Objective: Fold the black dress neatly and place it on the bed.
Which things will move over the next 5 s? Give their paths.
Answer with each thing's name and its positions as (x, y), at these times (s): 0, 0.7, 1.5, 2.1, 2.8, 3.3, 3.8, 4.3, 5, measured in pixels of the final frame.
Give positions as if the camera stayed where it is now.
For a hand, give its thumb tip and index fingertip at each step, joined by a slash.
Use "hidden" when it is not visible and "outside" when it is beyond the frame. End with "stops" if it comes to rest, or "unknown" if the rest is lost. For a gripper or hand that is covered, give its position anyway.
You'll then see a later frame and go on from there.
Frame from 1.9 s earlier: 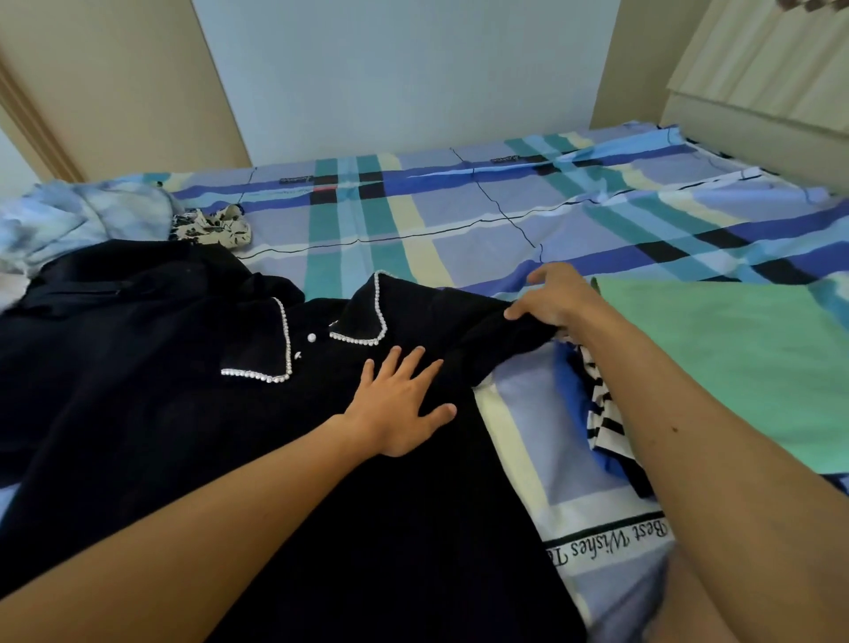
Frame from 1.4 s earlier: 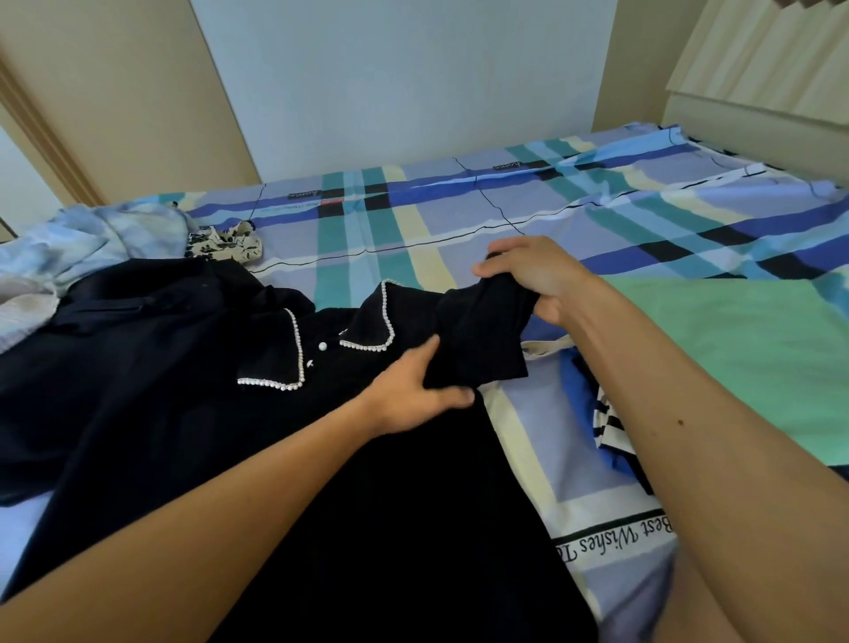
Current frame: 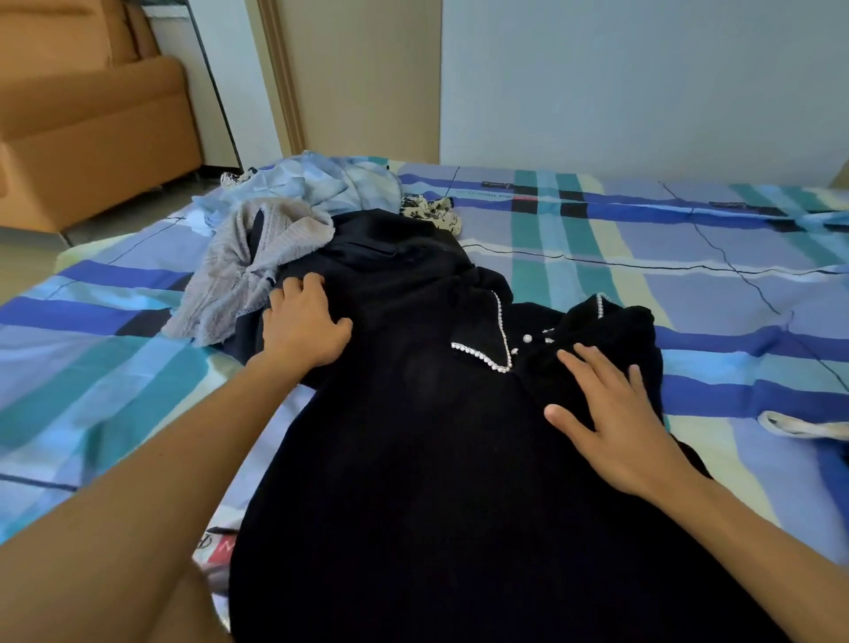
black dress with pearl-trimmed collar: (458, 471) (440, 476) (447, 471) (485, 496) (506, 479) (552, 388) (566, 414) (562, 399) (603, 514)
left hand: (347, 320)/(318, 284) (320, 245)/(301, 259) (323, 264)/(328, 250) (492, 337)/(505, 324) (478, 356)/(464, 294) (506, 203)/(481, 185) (441, 388)/(468, 387) (473, 341)/(432, 332) (492, 459)/(467, 458)
right hand: (549, 403)/(562, 348) (352, 374)/(367, 320) (381, 340)/(396, 310) (492, 312)/(470, 314) (582, 352)/(608, 316) (652, 220)/(665, 183) (701, 491)/(695, 445) (660, 387)/(708, 368) (744, 502)/(725, 399)

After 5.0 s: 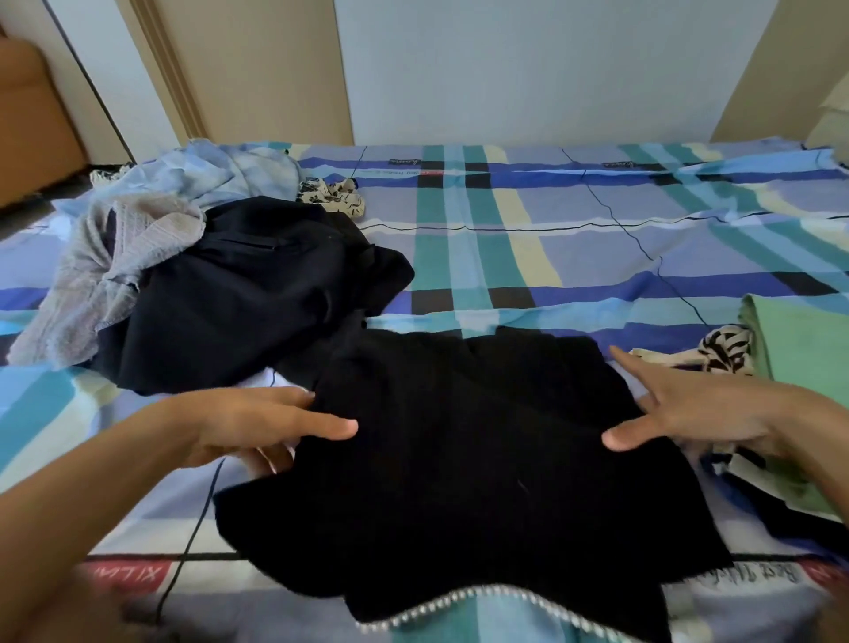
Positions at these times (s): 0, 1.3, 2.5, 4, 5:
black dress with pearl-trimmed collar: (478, 471) (480, 463) (507, 444) (484, 462) (450, 456)
left hand: (360, 438)/(348, 441) (374, 352)/(373, 346) (363, 322)/(368, 341) (446, 408)/(419, 339) (427, 268)/(441, 312)
right hand: (595, 437)/(591, 346) (578, 335)/(599, 349) (290, 515)/(334, 463) (581, 361)/(621, 327) (523, 397)/(502, 344)

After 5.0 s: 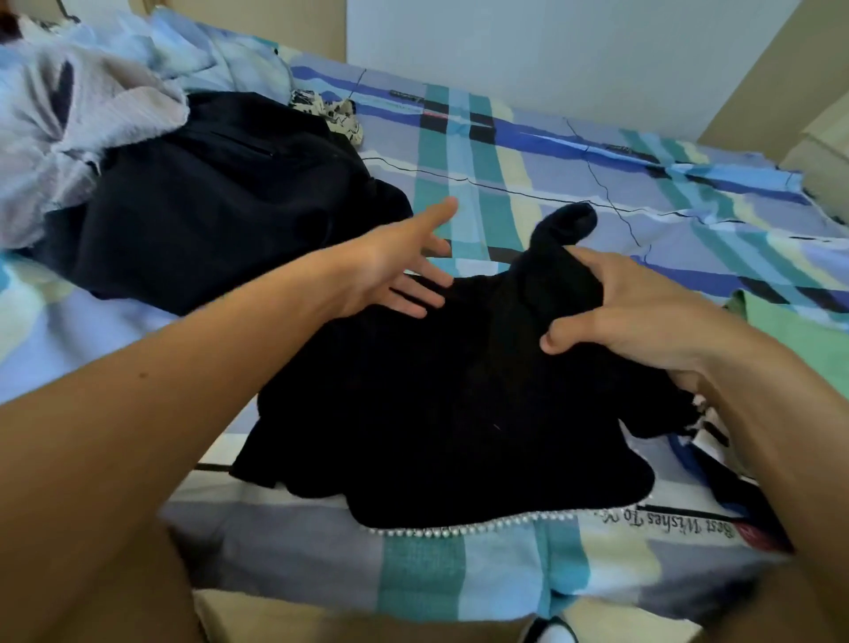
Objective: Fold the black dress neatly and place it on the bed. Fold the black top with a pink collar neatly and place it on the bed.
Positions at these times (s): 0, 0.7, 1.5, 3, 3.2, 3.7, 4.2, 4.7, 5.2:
black dress with pearl-trimmed collar: (458, 398) (344, 394) (529, 377) outside outside outside outside outside outside
left hand: (457, 203)/(453, 256) (397, 269)/(404, 212) (432, 317)/(380, 319) outside (844, 389)/(756, 322) outside/(828, 339) (845, 441)/(820, 318) (509, 288)/(502, 237) (300, 271)/(273, 232)
right hand: (542, 349)/(528, 294) (370, 423)/(387, 353) (594, 317)/(603, 291) outside outside outside outside (616, 297)/(637, 238) (314, 274)/(338, 172)

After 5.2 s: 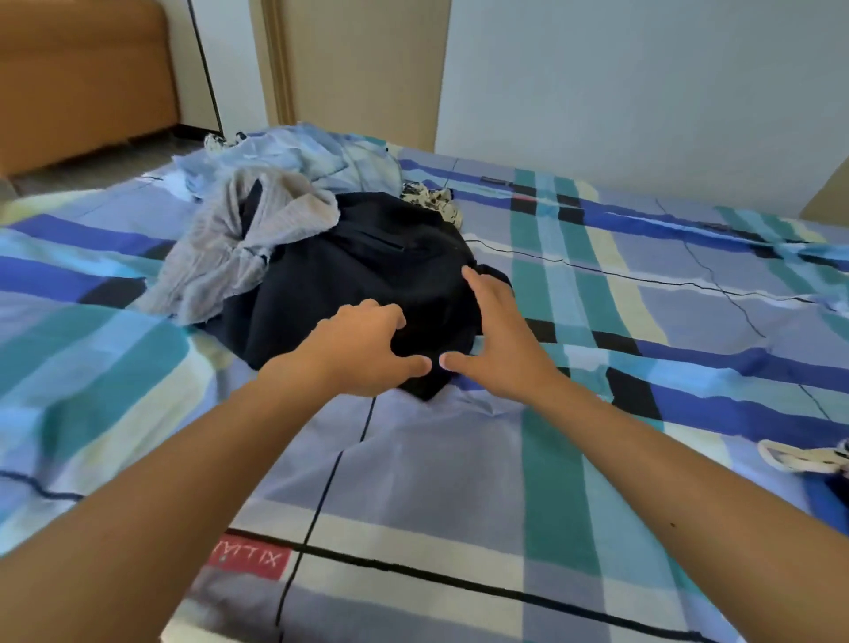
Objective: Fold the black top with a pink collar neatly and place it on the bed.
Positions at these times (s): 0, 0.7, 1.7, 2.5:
black top with pink collar and sleeves: (338, 272) (334, 289) (546, 420) (607, 435)
left hand: (431, 360)/(402, 319) (385, 357)/(351, 296) (547, 373)/(495, 291) (609, 347)/(596, 361)
right hand: (437, 360)/(464, 268) (416, 330)/(412, 329) (652, 390)/(645, 357) (774, 396)/(753, 363)

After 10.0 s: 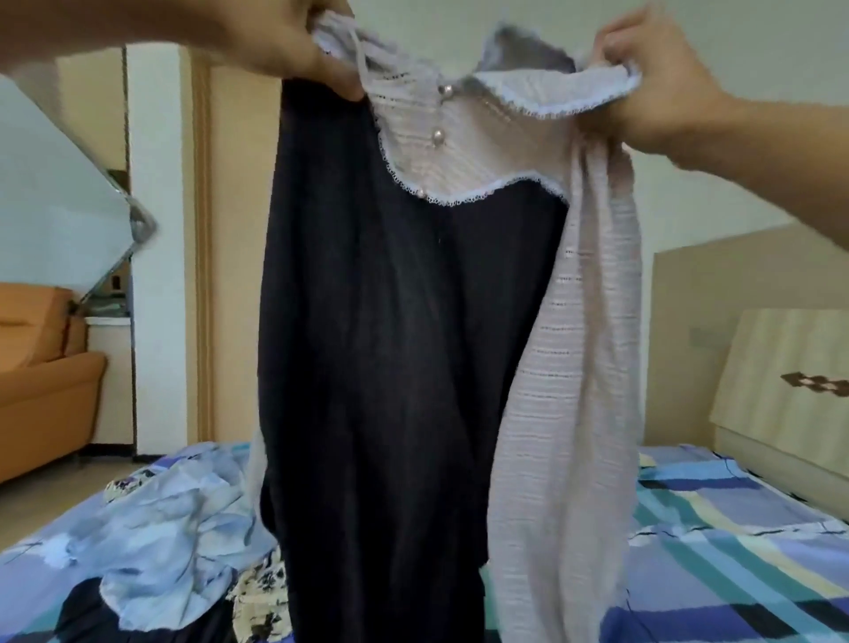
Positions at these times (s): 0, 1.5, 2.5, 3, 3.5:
black top with pink collar and sleeves: (418, 384) (385, 402) (401, 237) (403, 303) outside
left hand: (363, 99)/(354, 72) (248, 224)/(215, 240) outside (221, 77)/(183, 30) (206, 538)/(221, 483)
right hand: (582, 118)/(587, 113) (534, 180)/(530, 187) outside (613, 82)/(630, 95) (621, 530)/(570, 507)

